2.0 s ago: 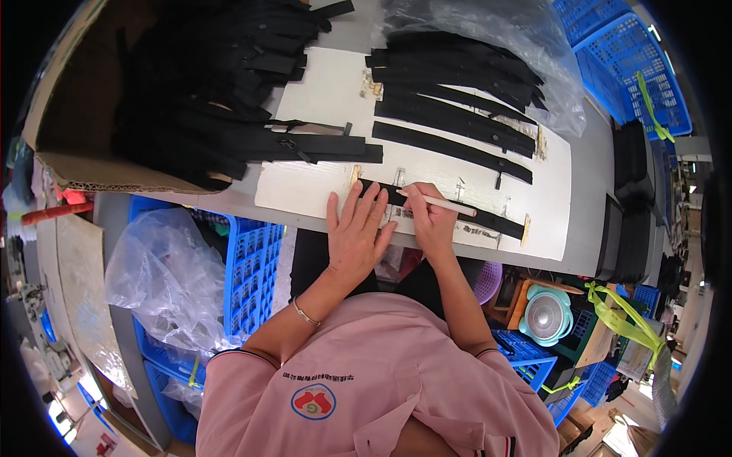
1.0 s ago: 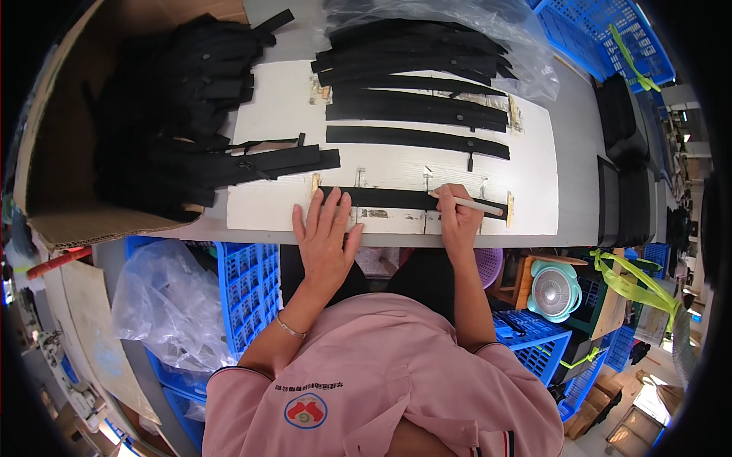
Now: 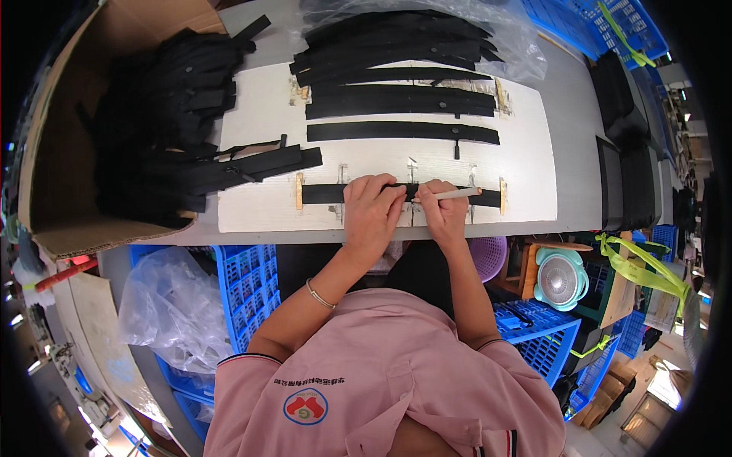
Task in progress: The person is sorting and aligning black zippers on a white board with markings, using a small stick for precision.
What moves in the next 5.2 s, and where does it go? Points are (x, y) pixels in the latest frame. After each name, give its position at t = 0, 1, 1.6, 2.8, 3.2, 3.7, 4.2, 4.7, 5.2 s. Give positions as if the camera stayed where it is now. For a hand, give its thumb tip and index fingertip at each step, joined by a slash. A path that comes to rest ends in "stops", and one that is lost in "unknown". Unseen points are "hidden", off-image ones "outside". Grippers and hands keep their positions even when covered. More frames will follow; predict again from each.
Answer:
white marking pencil: (447, 195) (499, 195) (498, 194) (504, 201) (510, 199) (502, 198) (475, 222) (472, 227) (480, 233)
left hand: (401, 199)/(401, 191) (459, 202)/(460, 195) (459, 202)/(460, 196) outside outside (458, 191)/(456, 187) (452, 189)/(453, 186) (448, 193)/(451, 189) (450, 195)/(453, 190)
right hand: (421, 188)/(422, 198) (483, 183)/(475, 187) (478, 188)/(472, 195) (492, 177)/(498, 168) (503, 174)/(509, 166) (497, 175)/(501, 166) (482, 211)/(488, 198) (477, 216)/(485, 204) (483, 213)/(492, 205)

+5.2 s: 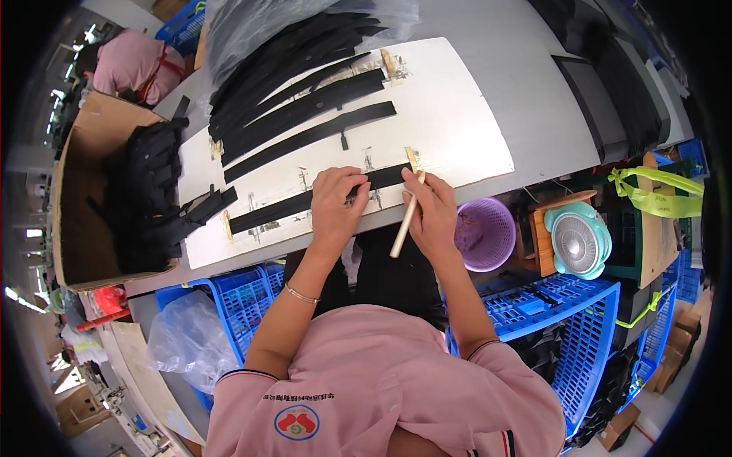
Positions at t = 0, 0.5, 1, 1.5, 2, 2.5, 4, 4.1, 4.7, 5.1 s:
white marking pencil: (407, 216) (419, 170) (422, 167) (418, 167) (460, 169) (449, 163) (385, 228) (392, 227) (432, 215) (332, 205)
black zipper: (320, 198) (318, 199) (320, 198) (319, 197) (321, 183) (308, 140) stops
black zipper: (189, 217) (189, 217) (189, 217) (189, 217) (189, 217) (178, 211) (278, 219) (281, 216) (291, 206) (278, 209)
left hand: (364, 186)/(363, 181) (371, 186)/(368, 180) (373, 186)/(370, 180) (374, 186)/(368, 180) (340, 205)/(327, 178) (241, 185)/(233, 168) (331, 200)/(327, 181) (327, 202)/(323, 183) (279, 241)/(260, 219) (287, 241)/(262, 219)
right hand: (408, 193)/(409, 180) (388, 167)/(383, 167) (393, 170)/(391, 173) (390, 173)/(391, 179) (436, 159)/(424, 168) (426, 155)/(414, 163) (377, 219)/(374, 190) (383, 218)/(379, 189) (422, 195)/(421, 171) (308, 202)/(302, 198)

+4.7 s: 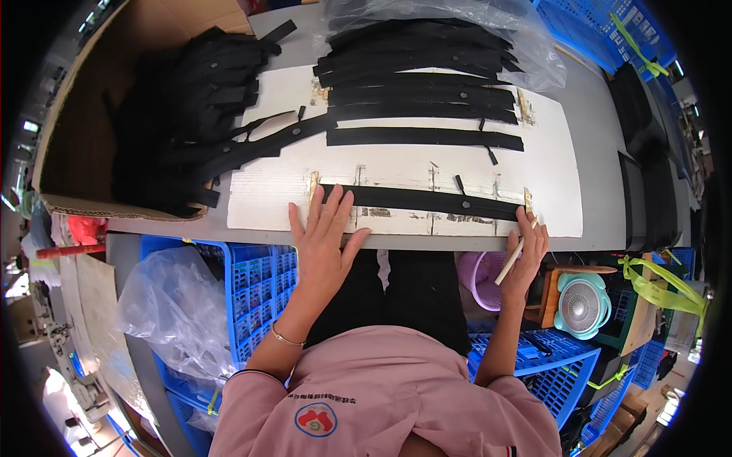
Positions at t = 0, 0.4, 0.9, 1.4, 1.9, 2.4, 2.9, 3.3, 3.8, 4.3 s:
white marking pencil: (516, 252) (466, 217) (409, 194) (407, 197) (463, 204) (472, 201) (472, 200) (475, 202) (517, 208) (530, 202)
left hand: (361, 230)/(349, 196) (370, 232)/(352, 198) (374, 235)/(355, 199) (372, 234)/(353, 199) (369, 233)/(354, 199) (365, 233)/(351, 199) (423, 208)/(426, 201) (423, 209)/(425, 201) (421, 207)/(423, 201) (475, 214)/(477, 205)
right hand: (511, 232)/(521, 212) (437, 202)/(425, 196) (374, 186)/(373, 186) (374, 193)/(371, 200) (430, 191)/(421, 198) (445, 187)/(443, 194) (445, 188)/(444, 195) (446, 195)/(444, 206) (489, 199)/(476, 211) (509, 191)/(500, 199)

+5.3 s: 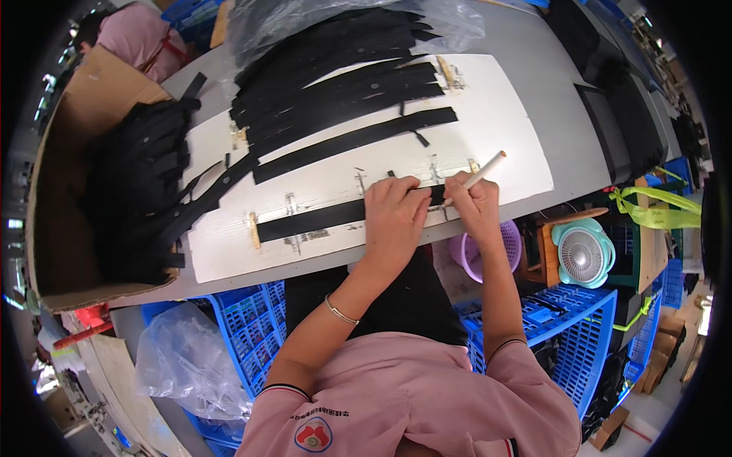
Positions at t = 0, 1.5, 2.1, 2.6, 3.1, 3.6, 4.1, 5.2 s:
white marking pencil: (475, 177) (495, 199) (457, 223) (457, 221) (449, 237) (485, 223) (452, 213) (347, 201)
black zipper: (361, 210) (362, 155) stops
black zipper: (208, 200) (319, 217) (353, 216) (359, 216) (351, 215) (363, 201) (350, 209) (341, 212)
left hand: (426, 205)/(425, 193) (367, 202)/(361, 195) (414, 210)/(408, 201) (376, 215)/(377, 204) (363, 228)/(365, 206) (327, 250)/(298, 219) stops
right hand: (448, 182)/(449, 193) (473, 169)/(466, 158) (434, 203)/(438, 197) (434, 199)/(435, 193) (431, 222)/(438, 206) (474, 198)/(473, 188) (423, 194)/(415, 180) (318, 210)/(319, 214)

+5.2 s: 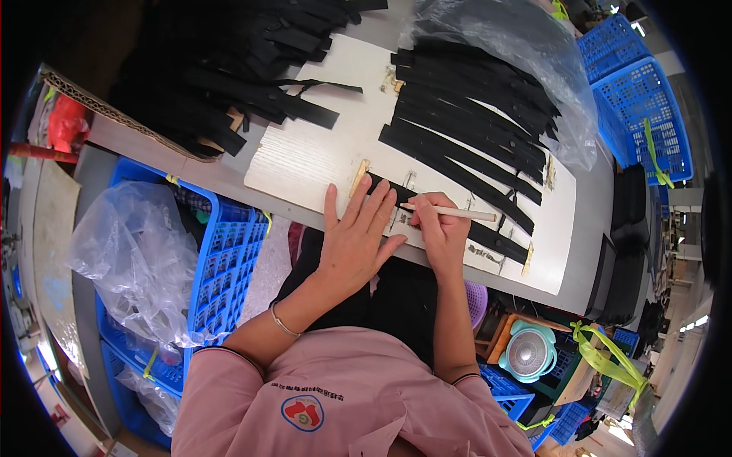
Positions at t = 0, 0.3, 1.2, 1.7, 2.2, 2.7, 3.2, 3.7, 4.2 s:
white marking pencil: (448, 211) (445, 213) (499, 236) (496, 238) (490, 238) (534, 254) (527, 251) (525, 251) (531, 258)
black zipper: (453, 221) (451, 220) (448, 221) (446, 221) (443, 221) (439, 217) (435, 217) (434, 217) (437, 208)
left hand: (399, 238)/(391, 195) (398, 239)/(390, 195) (427, 257)/(433, 209) unknown
right hand: (419, 200)/(411, 203) (416, 201)/(408, 205) (483, 219)/(472, 221) (480, 217)/(469, 219) (469, 225)/(462, 231) (522, 239)/(511, 241) (515, 237)/(507, 238) (512, 240)/(504, 245) (516, 245)/(506, 252)

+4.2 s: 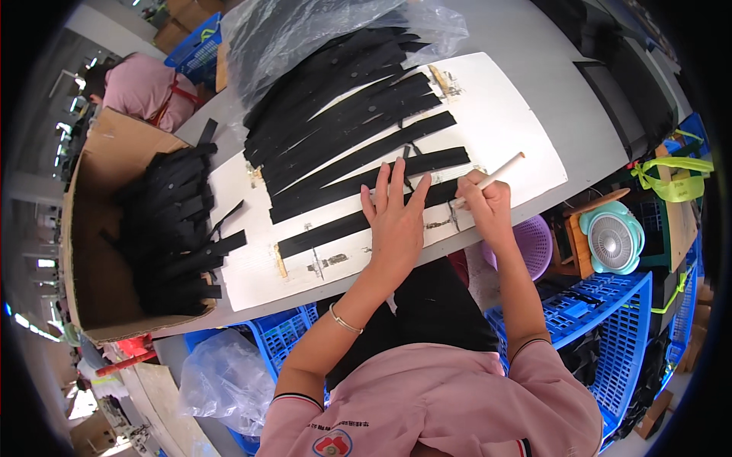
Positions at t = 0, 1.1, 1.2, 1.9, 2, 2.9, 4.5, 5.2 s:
white marking pencil: (489, 178) (489, 175) (493, 183) (480, 235) (487, 234) (378, 220) (425, 193) (426, 197)
black zipper: (375, 215) (357, 164) stops
black zipper: (200, 258) (244, 252) (302, 243) (379, 221) (377, 223) (335, 242) (330, 244) (352, 235)
left hand: (417, 207)/(426, 182) (320, 222)/(315, 222) (375, 228)/(370, 219) (391, 262)/(369, 226) (381, 267)/(355, 231) (351, 276)/(305, 250) (351, 277)/(307, 250) (397, 258)/(376, 231)
right hand: (459, 184)/(459, 198) (456, 172)/(451, 181) (460, 169)/(452, 170) (464, 217)/(466, 198) (474, 214)/(472, 198) (345, 225)/(340, 220) (395, 196)/(390, 204) (396, 198)/(397, 209)

